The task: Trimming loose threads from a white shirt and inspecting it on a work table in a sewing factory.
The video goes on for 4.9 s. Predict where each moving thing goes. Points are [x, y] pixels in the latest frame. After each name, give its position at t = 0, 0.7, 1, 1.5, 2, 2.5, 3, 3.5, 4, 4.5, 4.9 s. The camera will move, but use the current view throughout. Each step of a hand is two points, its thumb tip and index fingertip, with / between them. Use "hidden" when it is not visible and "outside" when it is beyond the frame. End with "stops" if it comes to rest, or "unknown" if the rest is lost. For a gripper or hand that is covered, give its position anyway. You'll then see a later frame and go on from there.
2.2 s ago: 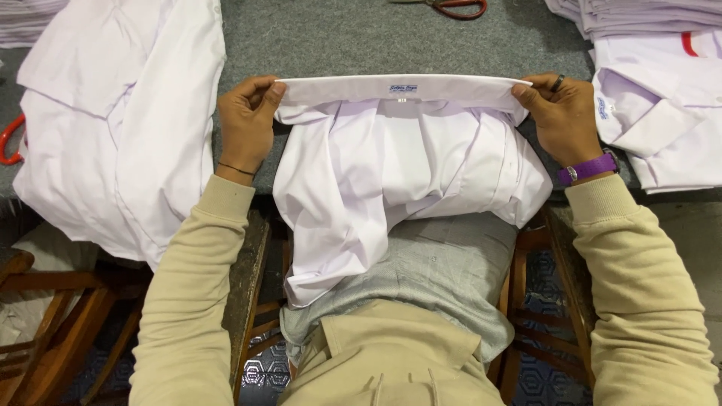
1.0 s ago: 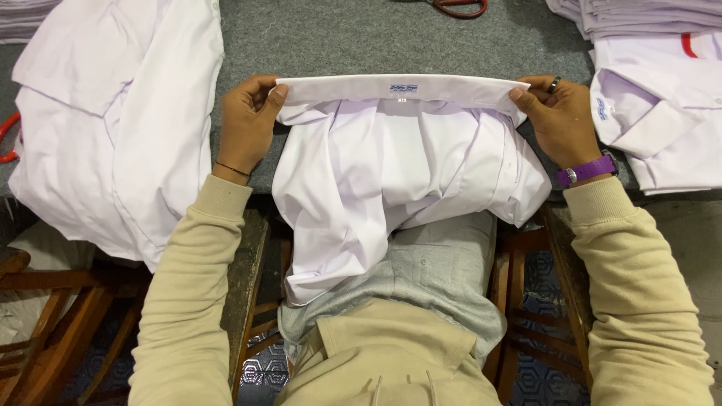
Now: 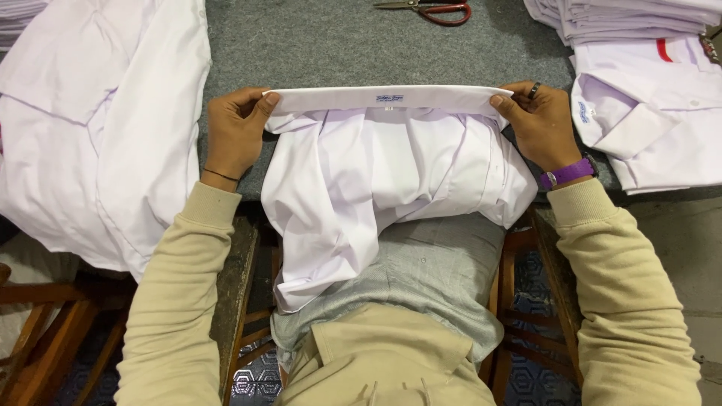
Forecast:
left hand: [277, 90]/[279, 91] [273, 94]/[274, 89] [274, 95]/[275, 90] [279, 95]/[279, 95] [274, 91]/[274, 87] [266, 90]/[267, 86] [288, 124]/[287, 105] [354, 138]/[352, 147] [323, 147]/[300, 151] [389, 167]/[364, 143] [326, 149]/[300, 151]
right hand: [492, 96]/[493, 89] [499, 92]/[507, 89] [499, 93]/[505, 89] [493, 97]/[499, 81] [498, 88]/[500, 85] [503, 84]/[504, 80] [496, 120]/[492, 101] [431, 136]/[430, 140] [455, 143]/[467, 142] [423, 152]/[434, 156] [481, 132]/[508, 155]

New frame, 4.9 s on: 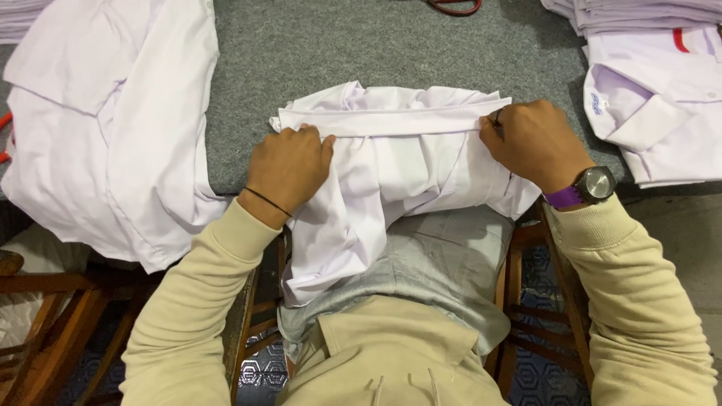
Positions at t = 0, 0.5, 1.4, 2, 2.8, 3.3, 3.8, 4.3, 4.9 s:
left hand: [333, 140]/[307, 143] [335, 139]/[330, 120] [286, 93]/[286, 87] [282, 99]/[285, 88] [283, 94]/[281, 89] [280, 89]/[281, 90] [278, 87]/[279, 85] [280, 94]/[284, 85] [281, 90]/[281, 91]
right hand: [490, 124]/[517, 147] [481, 125]/[490, 124] [506, 94]/[507, 88] [503, 95]/[505, 87] [507, 91]/[507, 84] [510, 81]/[509, 86] [509, 93]/[517, 85] stops

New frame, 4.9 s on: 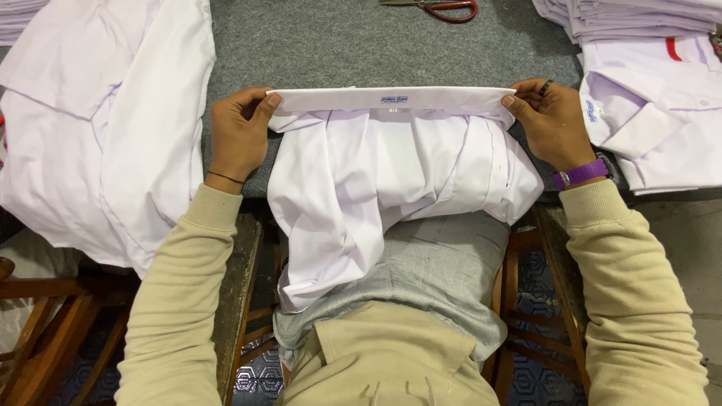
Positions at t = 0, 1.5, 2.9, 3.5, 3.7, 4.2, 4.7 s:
white collared shirt: [385, 170] [387, 172] [388, 173] [388, 173] [386, 171] [389, 176] [381, 199]
left hand: [278, 95]/[279, 95] [290, 100]/[292, 100] [303, 108]/[294, 115] [285, 117]/[282, 117] [279, 110]/[276, 109] [291, 120]/[284, 101] [227, 140]/[233, 141]
right hand: [504, 100]/[509, 93] [500, 102]/[498, 100] [481, 112]/[484, 117] [507, 112]/[504, 110] [510, 112]/[506, 105] [524, 107]/[527, 91] [543, 170]/[554, 182]

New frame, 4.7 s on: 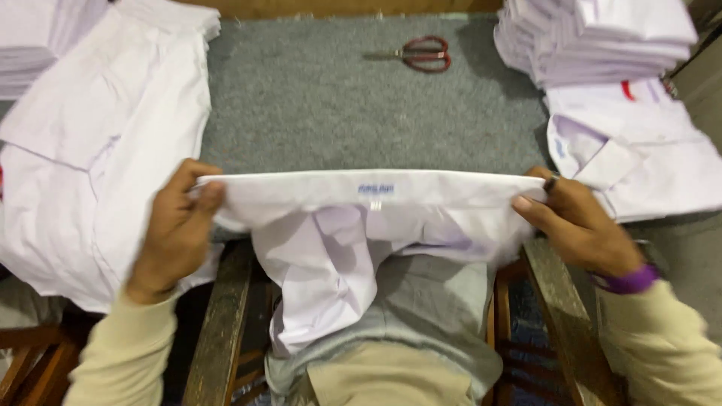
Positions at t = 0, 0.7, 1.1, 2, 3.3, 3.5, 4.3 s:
white collared shirt: [367, 235] [379, 185] [379, 206] [381, 208] [386, 196] [389, 207] [388, 219]
left hand: [218, 183]/[223, 184] [233, 70]/[225, 69] [280, 113]/[267, 102] [263, 119]/[265, 114] [243, 92]/[235, 84] [285, 135]/[283, 107] [414, 101]/[414, 101]
right hand: [516, 201]/[527, 212] [523, 64]/[523, 83] [480, 103]/[481, 115] [489, 114]/[484, 101] [521, 93]/[531, 68] [523, 109]/[524, 94] [467, 130]/[459, 125]

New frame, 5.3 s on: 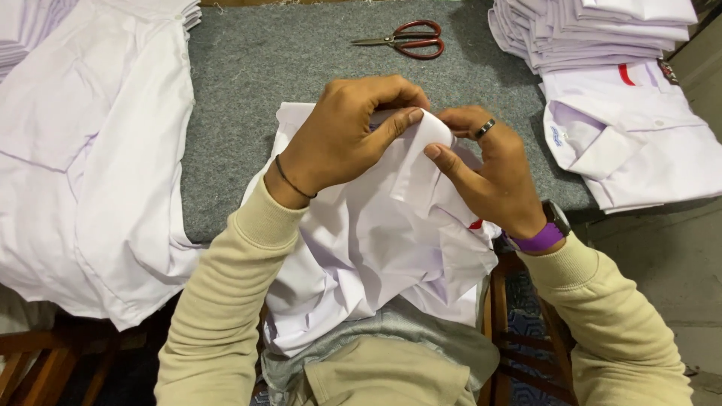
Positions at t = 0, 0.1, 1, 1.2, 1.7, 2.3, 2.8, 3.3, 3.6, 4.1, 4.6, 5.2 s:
white collared shirt: [378, 226] [378, 226] [372, 234] [371, 233] [376, 233] [364, 221] [360, 217] [372, 225] [376, 220] [376, 223] [375, 232] [375, 230]
left hand: [419, 112]/[424, 110] [421, 115]/[418, 119] [428, 134]/[424, 135] [438, 147]/[421, 133] [420, 157]/[404, 127] [351, 117]/[342, 111] [308, 120]/[293, 105] [365, 129]/[346, 93] [360, 127]/[359, 100] [348, 120]/[346, 115] [365, 154]/[351, 131] [347, 138]/[348, 128]
right hand: [428, 149]/[435, 122] [425, 151]/[435, 129] [430, 143]/[433, 140] [437, 137]/[444, 142] [455, 114]/[457, 120] [368, 120]/[378, 102] [362, 87]/[375, 84] [365, 89]/[367, 97] [398, 84]/[395, 46] [406, 168]/[398, 126] [403, 163]/[411, 129] [427, 141]/[421, 128]

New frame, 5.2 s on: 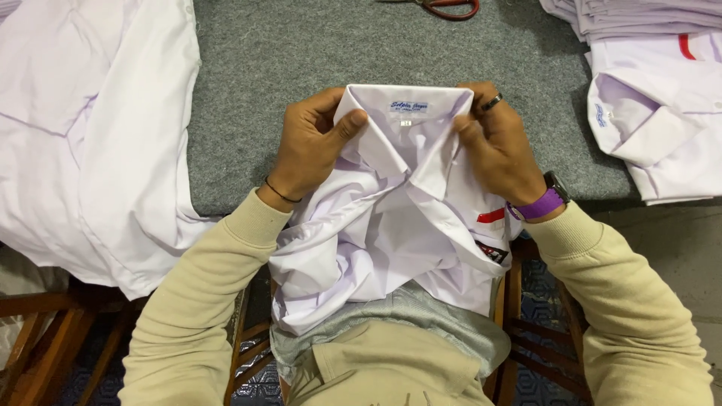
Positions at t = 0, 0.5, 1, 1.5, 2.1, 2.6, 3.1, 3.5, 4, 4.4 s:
white collared shirt: [395, 214] [394, 222] [391, 223] [395, 217] [402, 214] [394, 238] [379, 343] [393, 180] [391, 194] [390, 195]
left hand: [369, 109]/[370, 98] [348, 107]/[360, 117] [347, 106]/[359, 122] [340, 104]/[351, 67] [397, 187]/[362, 147] [230, 230]/[257, 216] [171, 234]/[192, 215] [259, 53]/[267, 46] [276, 83]/[274, 75] [331, 63]/[328, 25]
right hand: [459, 116]/[452, 100] [478, 105]/[457, 121] [478, 103]/[463, 133] [502, 85]/[480, 73] [443, 184]/[461, 170] [601, 224]/[587, 189] outside/[653, 377] [543, 28]/[555, 52] [495, 68]/[504, 74] [499, 61]/[522, 43]

